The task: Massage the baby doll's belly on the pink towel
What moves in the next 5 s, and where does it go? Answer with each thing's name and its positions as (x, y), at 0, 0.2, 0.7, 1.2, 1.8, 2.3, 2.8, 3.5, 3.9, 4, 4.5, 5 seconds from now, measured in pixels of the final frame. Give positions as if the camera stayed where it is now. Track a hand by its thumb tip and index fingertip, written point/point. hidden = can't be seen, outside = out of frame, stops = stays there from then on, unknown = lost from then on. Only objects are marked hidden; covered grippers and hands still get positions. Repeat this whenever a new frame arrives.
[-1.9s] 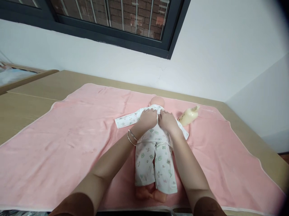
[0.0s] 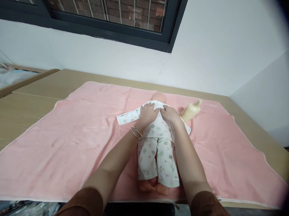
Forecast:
left hand: (157, 108)/(155, 105) (156, 107)/(154, 103) (156, 108)/(155, 103) (156, 108)/(155, 104) (158, 111)/(155, 110) (157, 113)/(156, 112) (157, 112)/(156, 109) (157, 109)/(155, 107) (157, 107)/(155, 105) (155, 105)/(156, 105) (146, 99)/(151, 99) (150, 100)/(154, 100)
right hand: (160, 108)/(160, 110) (161, 106)/(162, 105) (161, 106)/(161, 109) (160, 106)/(161, 109) (162, 110)/(161, 115) (162, 112)/(160, 115) (161, 112)/(160, 110) (160, 106)/(161, 108) (160, 108)/(160, 107) (159, 107)/(159, 104) (158, 106)/(154, 100) (155, 108)/(153, 103)

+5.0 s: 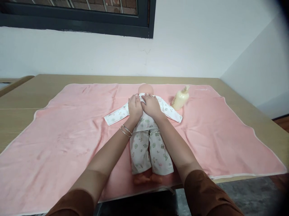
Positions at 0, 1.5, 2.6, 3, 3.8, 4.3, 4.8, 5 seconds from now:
left hand: (135, 95)/(140, 94) (169, 87)/(177, 91) (111, 74)/(117, 58) (149, 87)/(159, 78) (102, 73)/(127, 55) (149, 83)/(160, 84) (138, 94)/(142, 97) (136, 93)/(141, 96)
right hand: (142, 102)/(140, 97) (185, 90)/(178, 83) (107, 136)/(112, 85) (142, 104)/(151, 68) (92, 154)/(100, 90) (154, 83)/(150, 75) (142, 102)/(142, 97) (141, 104)/(144, 97)

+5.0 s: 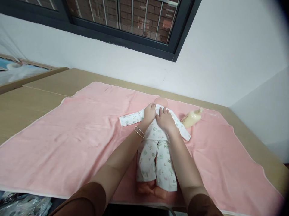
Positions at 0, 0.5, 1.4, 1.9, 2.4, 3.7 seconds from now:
left hand: (154, 103)/(157, 106) (152, 102)/(155, 105) (153, 105)/(156, 106) (160, 114)/(160, 116) unknown
right hand: (155, 114)/(159, 108) (155, 114)/(162, 110) (159, 111)/(164, 108) (164, 113)/(162, 118) (162, 113)/(162, 111) (163, 112)/(163, 112)

